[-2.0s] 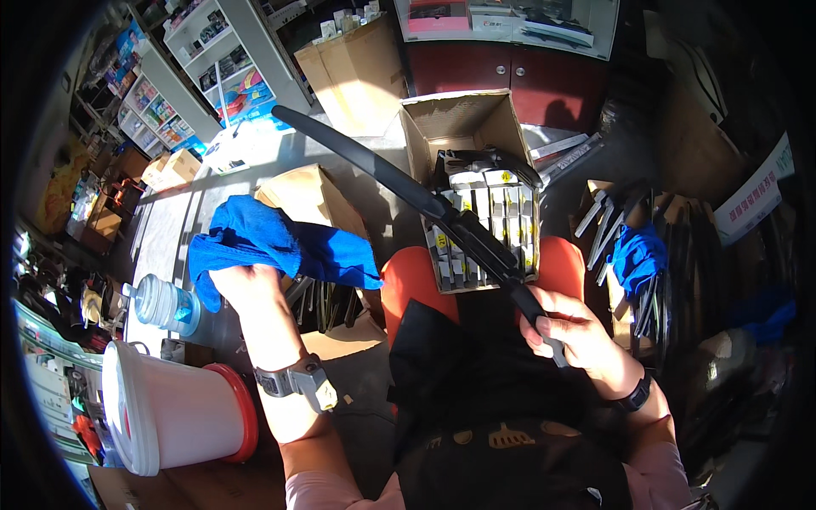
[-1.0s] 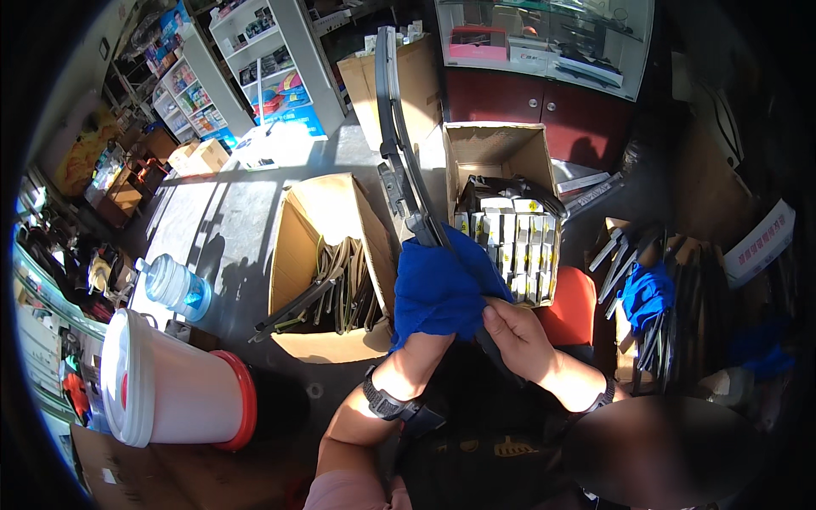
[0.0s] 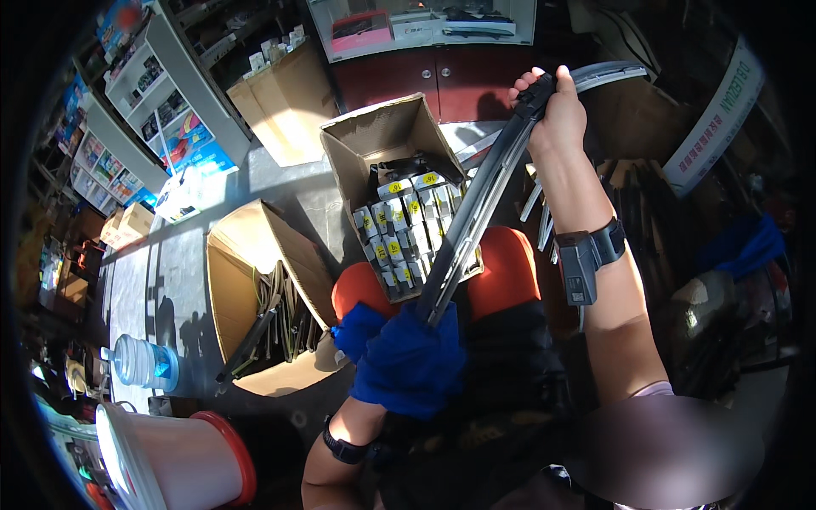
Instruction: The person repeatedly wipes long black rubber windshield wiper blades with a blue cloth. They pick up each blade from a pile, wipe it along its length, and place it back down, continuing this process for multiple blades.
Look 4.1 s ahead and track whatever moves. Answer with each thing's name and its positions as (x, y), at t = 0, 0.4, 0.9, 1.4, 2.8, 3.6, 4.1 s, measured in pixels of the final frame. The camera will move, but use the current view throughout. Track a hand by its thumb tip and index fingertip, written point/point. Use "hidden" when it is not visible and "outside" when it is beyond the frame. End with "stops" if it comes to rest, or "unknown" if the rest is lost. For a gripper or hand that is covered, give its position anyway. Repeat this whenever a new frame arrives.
blue cloth: (405, 360) (394, 336) (403, 332) (403, 317) (416, 319) (429, 339) (407, 334)
black hybrid wiper blade: (535, 105) (547, 110) (531, 110) (511, 103) (472, 160) (487, 159) (489, 154)
left hand: (440, 341)/(448, 313) (432, 321)/(428, 298) (438, 328)/(440, 309) (450, 317)/(451, 293) (462, 302)/(459, 294) (478, 328)/(472, 323) (445, 341)/(440, 329)
right hand: (562, 71)/(533, 71) (578, 81)/(553, 79) (546, 66)/(532, 77) (518, 53)/(500, 60) (461, 101)/(447, 113) (484, 107)/(480, 122) (490, 103)/(468, 112)

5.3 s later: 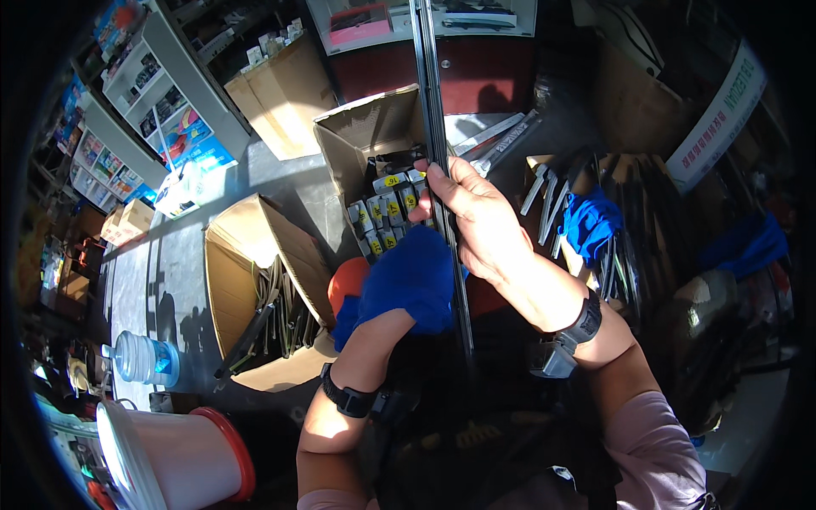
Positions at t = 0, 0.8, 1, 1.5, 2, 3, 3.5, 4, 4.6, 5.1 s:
blue cloth: (408, 283) (414, 323) (398, 277) (391, 254) (410, 283) (343, 251) (321, 248) (310, 251) (333, 255) (296, 245)
black hybrid wiper blade: (442, 204) (457, 196) (437, 195) (431, 217) (438, 231) (470, 308) (484, 311) (490, 309) stops
left hand: (445, 272)/(434, 258) (464, 310)/(454, 291) (459, 263)/(450, 239) (442, 242)/(429, 214) (464, 259)/(455, 246) (358, 201)/(364, 193) (344, 211)/(343, 206) (328, 210)/(330, 206) (336, 207)/(347, 203) (320, 202)/(317, 198)
right hand: (433, 168)/(417, 164) (473, 187)/(433, 190) (468, 204)/(436, 208) (463, 237)/(435, 235) (468, 245)/(445, 255) (480, 308)/(457, 290) (502, 321)/(482, 300) (504, 320)/(494, 296) (502, 317)/(503, 275) (501, 322)/(500, 280)

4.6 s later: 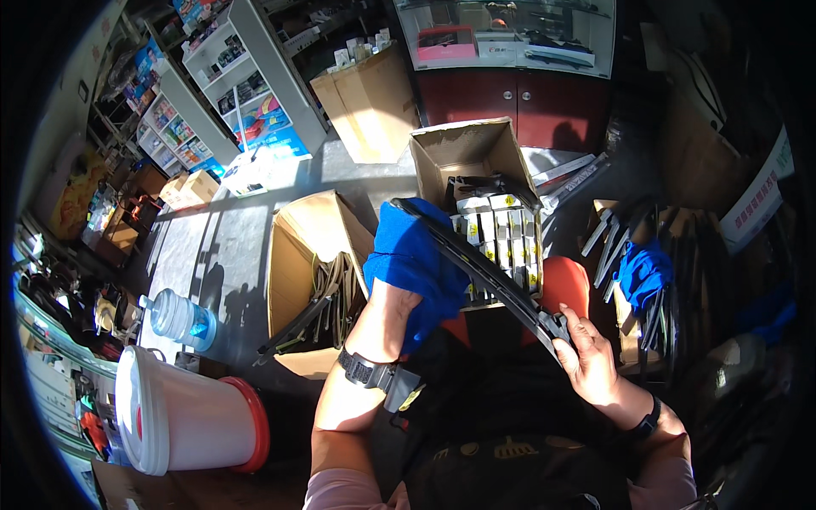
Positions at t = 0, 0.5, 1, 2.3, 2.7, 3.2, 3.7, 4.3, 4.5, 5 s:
blue cloth: (414, 261) (384, 245) (441, 275) (470, 296) (461, 280) (470, 312) (463, 272) (496, 316) (483, 275) (493, 298)
black hybrid wiper blade: (548, 329) (548, 331) (506, 295) (504, 257) (503, 249) (532, 223) (541, 209) (531, 214) stops
left hand: (425, 219)/(435, 216) (413, 212)/(409, 207) (456, 239)/(465, 237) (503, 267)/(500, 264) (484, 238)/(496, 242) (510, 315)/(508, 305) (497, 268)/(491, 245) (530, 306)/(528, 270) (517, 291)/(522, 256) (520, 312)/(534, 285)
right hand: (553, 344)/(561, 305) (552, 348)/(558, 309) (524, 317)/(526, 282) (524, 291)/(510, 288) (518, 286)/(506, 268) (551, 257)/(538, 237) (572, 242)/(550, 234) (550, 238)/(536, 221) (547, 241)/(535, 226) (548, 223)/(527, 214)

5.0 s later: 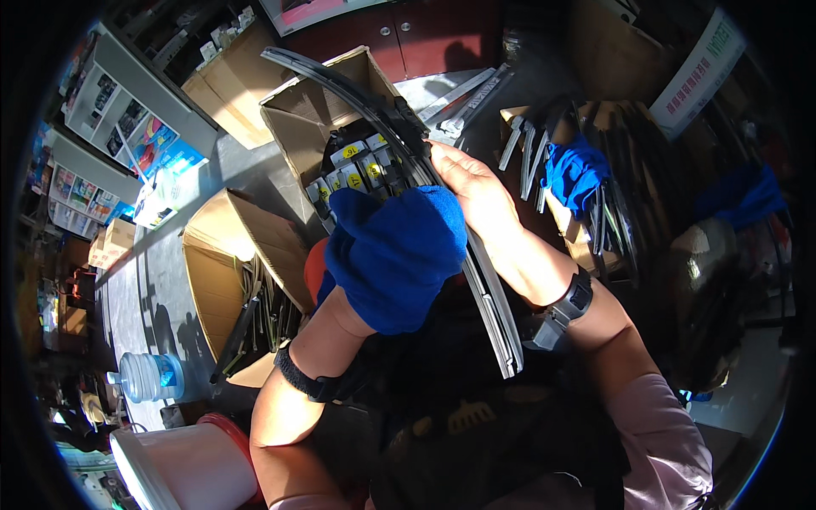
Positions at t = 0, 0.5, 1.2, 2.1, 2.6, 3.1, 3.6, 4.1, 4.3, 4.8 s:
blue cloth: (395, 252) (451, 335) (359, 317) (370, 319) (457, 218) (528, 176) (557, 189) (544, 199) (537, 203) (534, 207)
black hybrid wiper blade: (411, 138) (424, 99) (506, 87) (349, 126) hidden hidden hidden hidden hidden hidden
slim black wiper blade: hidden hidden hidden hidden (651, 173) (651, 173) (645, 187) (618, 168) (587, 145) (545, 153)
left hand: (433, 258)/(438, 223) (504, 340)/(517, 334) (397, 295)/(387, 276) (387, 310)/(383, 297) (475, 273)/(475, 234) (479, 207)/(489, 200) (558, 166)/(584, 188) (563, 195)/(561, 191) (561, 202)/(559, 191) (556, 209)/(557, 196)
right hand: (433, 147)/(406, 144) (459, 115)/(432, 109) (552, 89)/(525, 88) (369, 71)/(358, 73) (527, 167)/(491, 179) (563, 197)/(531, 178) (645, 224)/(652, 223) (622, 193)/(618, 187) (593, 184)/(588, 182) (539, 170)/(547, 163)

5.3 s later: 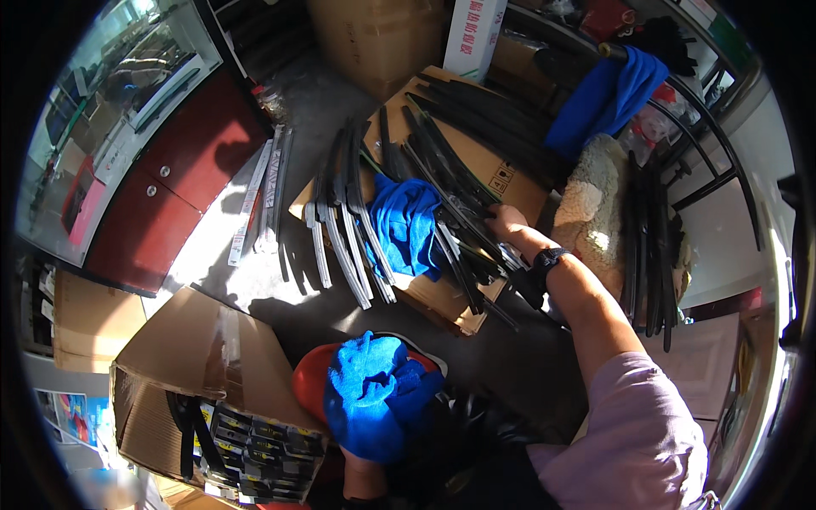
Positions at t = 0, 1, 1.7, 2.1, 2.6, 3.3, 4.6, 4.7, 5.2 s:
blue cloth: (376, 395) (308, 466) outside outside outside outside outside outside outside
wiper blade with green edge guard: (465, 181) hidden hidden outside hidden hidden outside outside (356, 466)
left hand: (412, 372)/(394, 357) (305, 474)/(276, 435) outside/(281, 509) outside outside outside outside outside outside
right hand: (484, 223)/(489, 212) (396, 465)/(389, 449) (401, 497)/(394, 488) (438, 487)/(430, 480) (446, 486)/(432, 489) (492, 471)/(483, 471) (476, 438)/(480, 426) (475, 438)/(480, 425) (469, 430)/(466, 421)

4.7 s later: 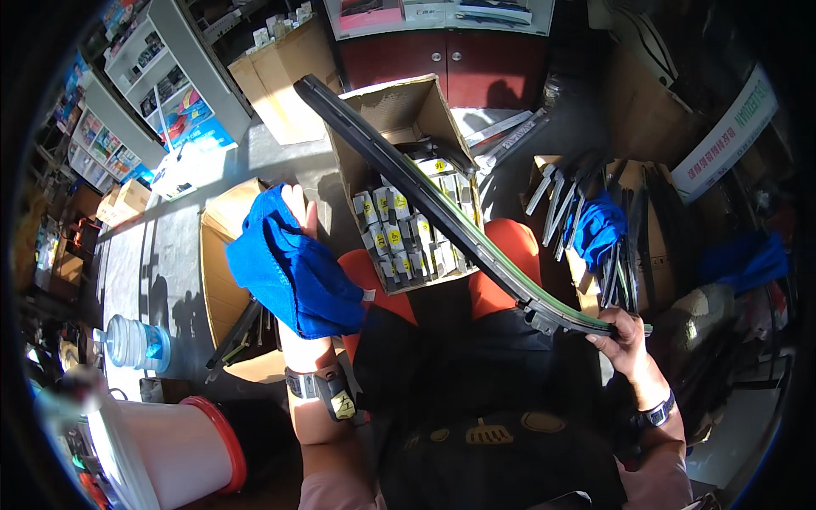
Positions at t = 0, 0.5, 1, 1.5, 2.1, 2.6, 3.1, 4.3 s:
blue cloth: (291, 265) (372, 260) (396, 269) (393, 279) (519, 257) (537, 267) (536, 270) (543, 244)
wiper blade with green edge guard: (525, 296) (550, 259) (580, 251) (621, 251) (644, 241) (597, 210) stops
wiper blade with gray edge guard: hidden hidden hidden hidden hidden hidden (625, 243) (571, 190)
left hand: (290, 256)/(291, 224) (355, 227)/(379, 200) (439, 234)/(439, 229) (409, 235)/(407, 220) (541, 270)/(548, 264) (554, 291)/(559, 278) (550, 278)/(552, 279) (572, 264)/(573, 250)
right hand: (587, 338)/(598, 329) (579, 337)/(580, 332) (599, 334)/(583, 337) (621, 316)/(612, 316) (640, 264)/(640, 261) (590, 223)/(596, 221) (606, 253)/(614, 241) (585, 289)/(588, 289)

